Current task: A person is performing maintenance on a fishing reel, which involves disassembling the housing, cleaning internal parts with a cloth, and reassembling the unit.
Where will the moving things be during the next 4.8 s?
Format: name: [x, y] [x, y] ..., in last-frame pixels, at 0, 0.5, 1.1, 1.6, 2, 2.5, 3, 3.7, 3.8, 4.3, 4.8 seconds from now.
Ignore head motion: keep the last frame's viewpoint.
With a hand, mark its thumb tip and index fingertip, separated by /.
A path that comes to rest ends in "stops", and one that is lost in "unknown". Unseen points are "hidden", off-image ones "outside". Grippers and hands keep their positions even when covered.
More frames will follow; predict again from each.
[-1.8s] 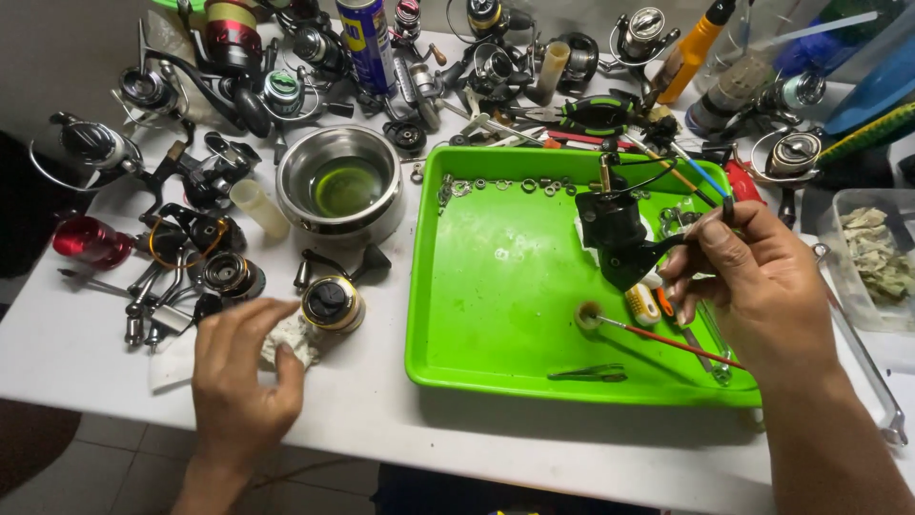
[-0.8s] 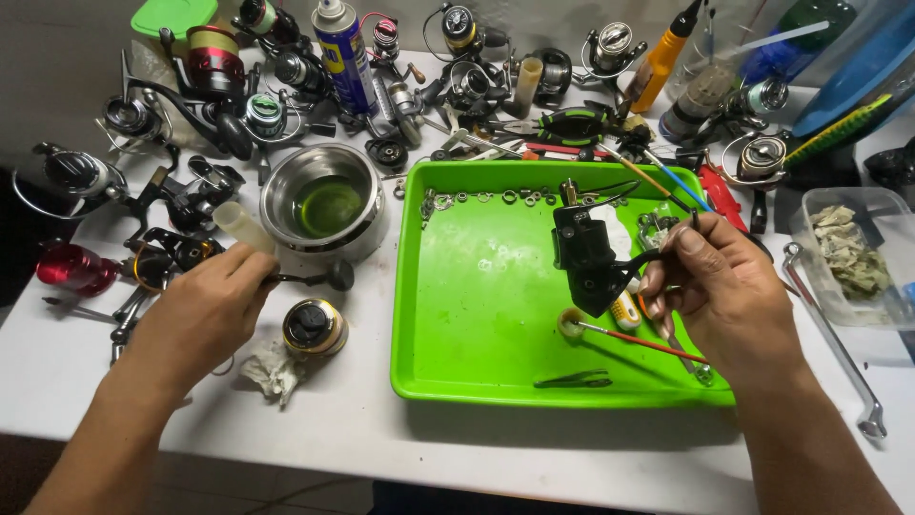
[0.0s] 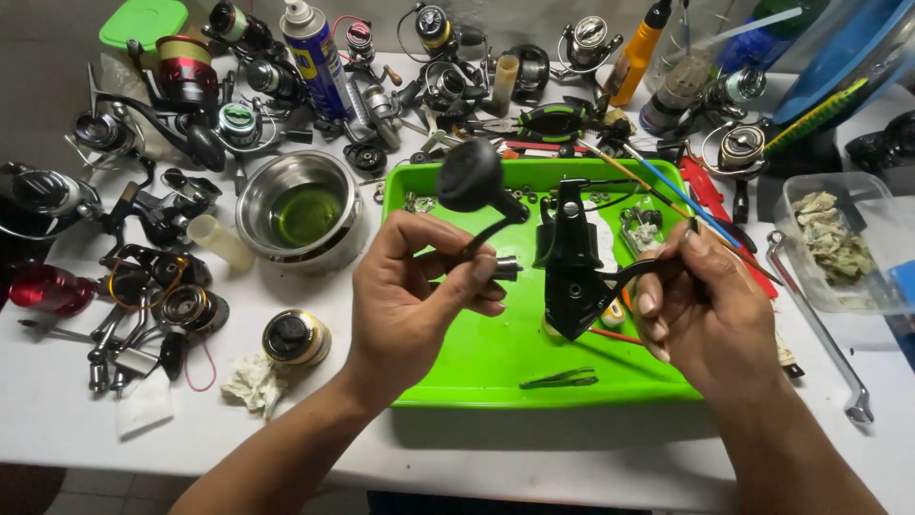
black spinning reel body: [572, 266] [563, 259] [570, 239] [521, 233] [518, 234] [538, 240] [555, 236] [545, 268] [539, 270] [532, 279] [539, 282]
black reel crank handle with round knob: [483, 232] [561, 281] [507, 278] [396, 241] [408, 232] [456, 248] [478, 255] [402, 280] [411, 283] [423, 287] [429, 277]
left hand: [484, 269]/[456, 252] [542, 295]/[528, 284] [505, 288]/[493, 253] [464, 250]/[462, 213] [480, 257]/[463, 190] [486, 271]/[487, 204] [491, 277]/[450, 184] [393, 250]/[444, 251] [406, 258]/[454, 253] [421, 264]/[460, 248] [428, 257]/[456, 267]
right hand: [694, 241]/[667, 258] [668, 271]/[658, 282] [606, 347]/[613, 337] [537, 336]/[542, 321] [617, 300]/[605, 253] [552, 244]/[511, 241] [566, 249]/[536, 228] [567, 255]/[522, 252] [564, 257]/[514, 256] [551, 267]/[504, 258] [547, 297]/[525, 261]

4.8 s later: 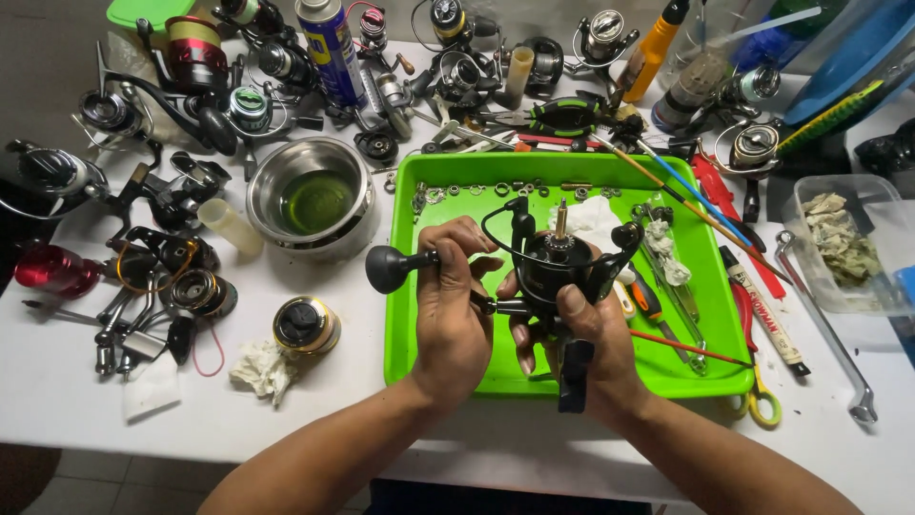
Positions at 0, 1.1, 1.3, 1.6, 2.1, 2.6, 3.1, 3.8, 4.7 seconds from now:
black spinning reel body: [555, 278] [606, 268] [638, 257] [633, 257] [638, 263] [636, 261] [640, 258] [633, 264] [637, 271]
black reel crank handle with round knob: [446, 269] [509, 261] [525, 279] [530, 287] [522, 258] [528, 262] [534, 286] [524, 259] [528, 279]
left hand: [446, 249]/[473, 260] [487, 240]/[475, 219] [505, 293]/[504, 272] [516, 310]/[522, 285] [499, 271]/[494, 262] [504, 270]/[499, 261] [506, 307]/[499, 299] [501, 266]/[507, 266] [504, 285]/[504, 279]
right hand: [563, 292]/[540, 256] [625, 283]/[578, 247] [655, 272]/[607, 236] [635, 266]/[606, 229] [646, 272]/[610, 238] [644, 285]/[612, 230] [650, 272]/[621, 231] [642, 278]/[605, 239] [645, 293]/[617, 224]

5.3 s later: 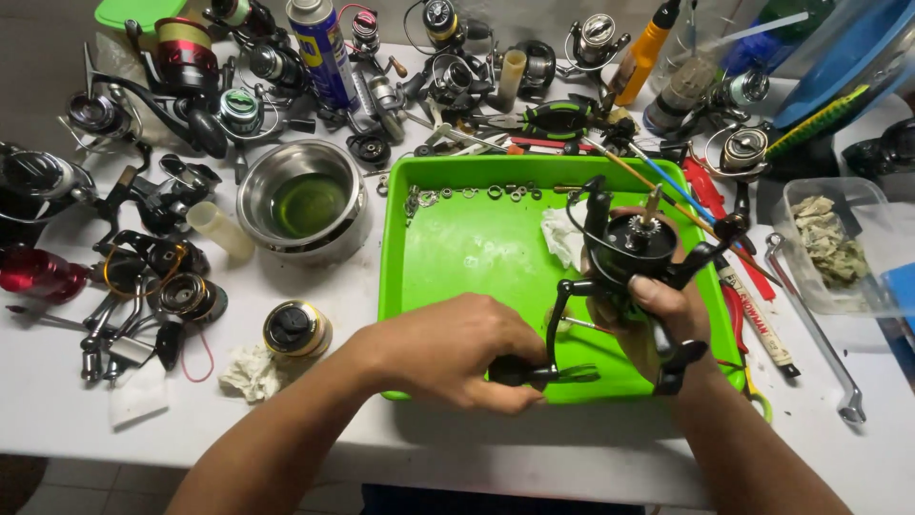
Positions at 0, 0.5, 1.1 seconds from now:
black spinning reel body: [633, 260] [654, 265] [645, 270]
black reel crank handle with round knob: [552, 336] [545, 309] [552, 302]
left hand: [525, 378]/[531, 360] [514, 331]/[493, 325] [558, 317]/[525, 323]
right hand: [640, 283]/[613, 213] [674, 294]/[633, 220] [649, 298]/[628, 227]

